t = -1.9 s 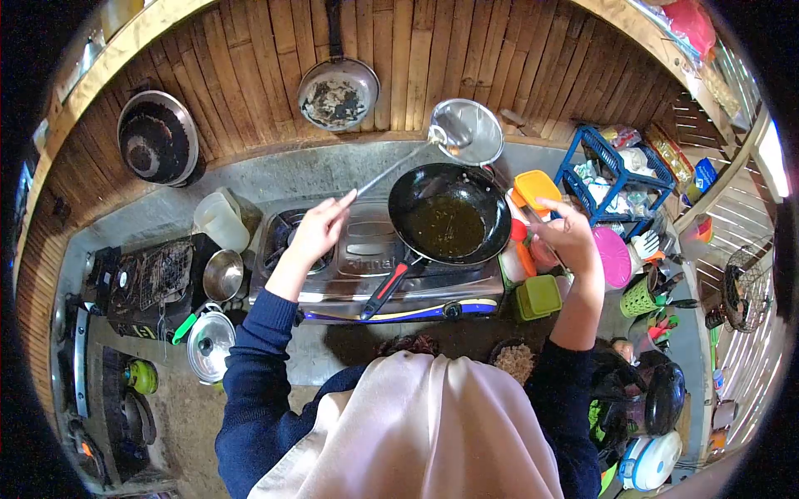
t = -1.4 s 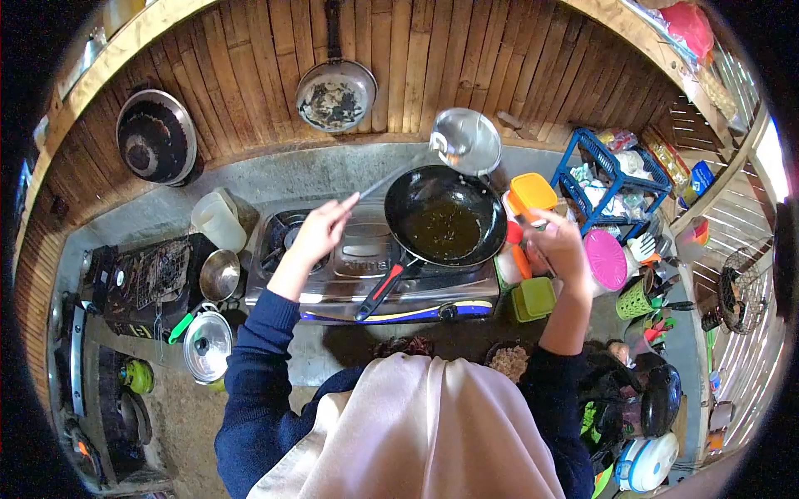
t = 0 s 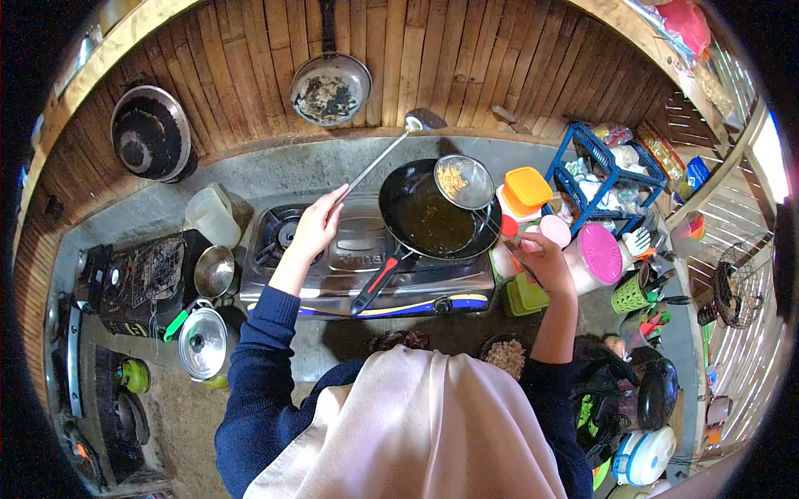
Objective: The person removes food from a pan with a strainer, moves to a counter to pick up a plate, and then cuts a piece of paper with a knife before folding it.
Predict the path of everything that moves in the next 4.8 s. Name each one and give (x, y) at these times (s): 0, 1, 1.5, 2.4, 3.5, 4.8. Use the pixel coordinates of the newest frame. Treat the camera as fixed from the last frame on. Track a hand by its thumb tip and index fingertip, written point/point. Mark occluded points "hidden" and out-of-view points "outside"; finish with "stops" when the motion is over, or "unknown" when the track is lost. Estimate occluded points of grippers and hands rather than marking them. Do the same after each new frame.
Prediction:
metal mesh strainer: (464, 185) (463, 185) (455, 198) (469, 152) (490, 121) (450, 203)
long metal spatula: (378, 158) (390, 201) (396, 208) (408, 212) (405, 223) (396, 226)
left hand: (340, 207)/(345, 185) (364, 222)/(359, 215) (373, 225)/(364, 218) (375, 230)/(366, 223) (361, 240)/(355, 229) (362, 241)/(361, 233)
right hand: (516, 251)/(516, 239) (510, 261)/(507, 254) (509, 264)/(501, 260) (509, 246)/(509, 247) (537, 233)/(535, 232) (493, 273)/(500, 250)

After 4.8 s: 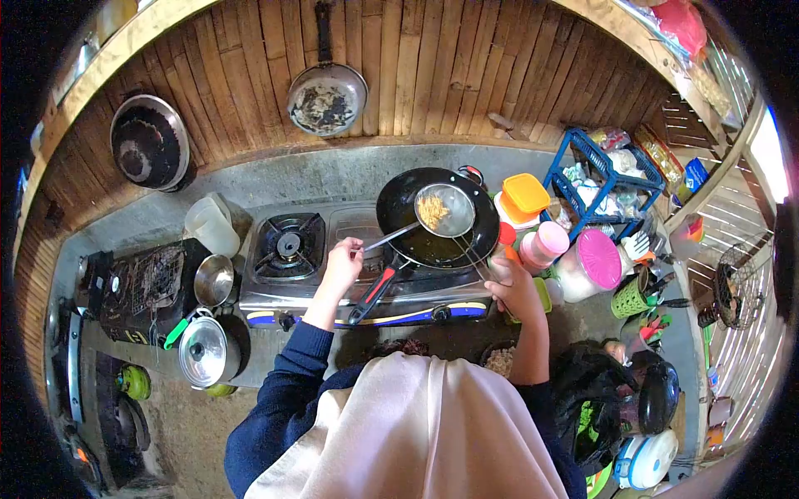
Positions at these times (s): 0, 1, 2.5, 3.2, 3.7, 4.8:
metal mesh strainer: (447, 212) (450, 172) (449, 224) (449, 224) (449, 224) hidden
left hand: (360, 251)/(359, 243) (357, 254)/(354, 246) (357, 257)/(351, 242) (408, 349)/(422, 320) (449, 412)/(480, 392) outside
right hand: (490, 282)/(497, 259) (498, 262)/(506, 238) (517, 287)/(520, 278) (443, 360)/(457, 310) (455, 415)/(465, 380) outside

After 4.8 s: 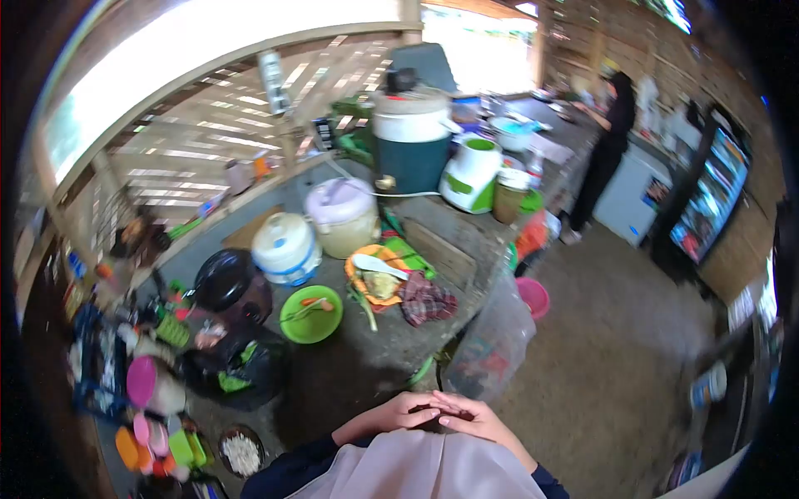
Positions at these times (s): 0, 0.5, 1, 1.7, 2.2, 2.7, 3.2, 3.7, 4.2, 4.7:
left hand: (436, 415)/(450, 408) (548, 415)/(556, 415) (647, 367)/(651, 369) (658, 257)/(662, 257) (660, 220)/(662, 220) (640, 193)/(640, 195) (613, 158)/(614, 160) (585, 141)/(583, 140) (549, 120)/(541, 115) (495, 115)/(486, 114)
right hand: (444, 422)/(435, 393) (551, 419)/(556, 396) (645, 380)/(648, 360) (663, 270)/(662, 257) (665, 226)/(663, 217) (646, 197)/(641, 192) (618, 161)/(612, 158) (587, 141)/(583, 138) (562, 109)/(555, 101) (498, 107)/(493, 109)

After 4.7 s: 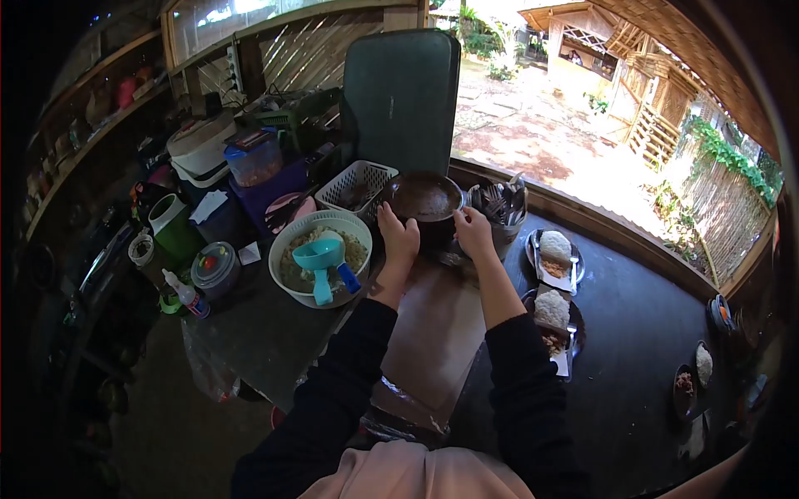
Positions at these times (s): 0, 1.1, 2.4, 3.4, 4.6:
dark brown plate: (422, 197) (423, 199) (492, 237) (564, 434) (583, 431)
left hand: (410, 218)/(382, 202) (409, 212)/(379, 204) (459, 275)/(428, 228) (529, 432)/(541, 408) (422, 339)/(415, 307)
right hand: (453, 212)/(455, 212) (441, 217)/(450, 221) (542, 265)/(543, 253) (591, 456)/(586, 452) (520, 407)/(529, 380)

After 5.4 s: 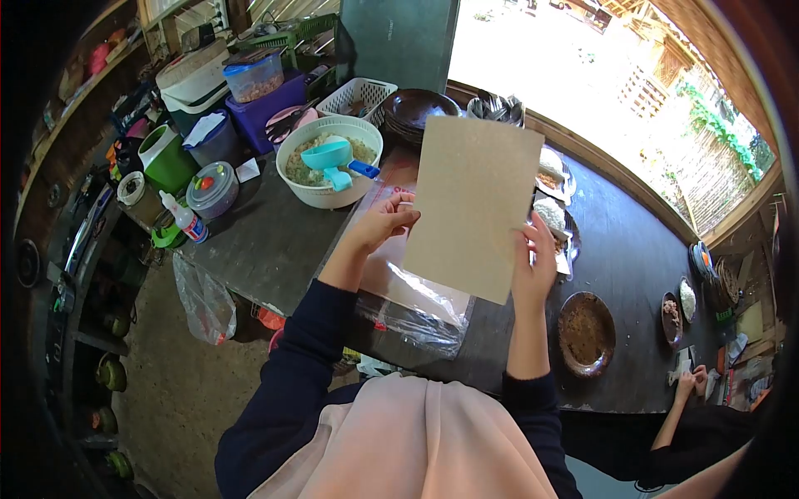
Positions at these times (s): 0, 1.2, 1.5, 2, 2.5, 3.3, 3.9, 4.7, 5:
brown wrapping paper sheet: (472, 208) (472, 248) (447, 257) (454, 277) (452, 249) (435, 253) (427, 257) (421, 261) (421, 261)
left hand: (420, 215)/(422, 208) (429, 246)/(432, 230) (411, 252)/(399, 220) (425, 292)/(421, 257) (435, 283)/(428, 235) (427, 279)/(426, 237) (410, 272)/(411, 226) (410, 272)/(407, 234) (408, 274)/(405, 232)
right hand: (522, 237)/(532, 218) (516, 253)/(517, 243) (500, 261)/(494, 236) (492, 262)/(495, 243) (493, 265)/(490, 253) (426, 258)/(440, 219) (423, 247)/(429, 222) stops

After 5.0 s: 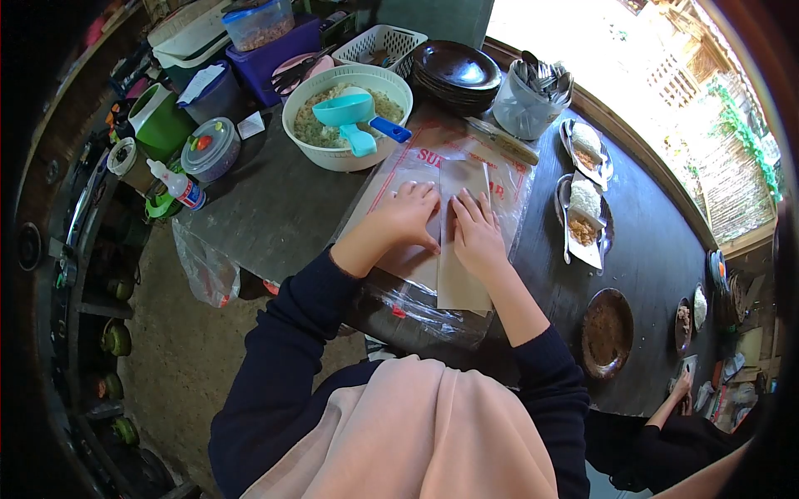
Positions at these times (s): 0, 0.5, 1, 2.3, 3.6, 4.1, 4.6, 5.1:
right hand: (458, 226)/(457, 199) (458, 227)/(454, 200) (457, 227)/(452, 199) (456, 231)/(451, 202) (450, 189)/(447, 170) (450, 230)/(460, 203) (458, 194)/(472, 174) (456, 196)/(473, 176)

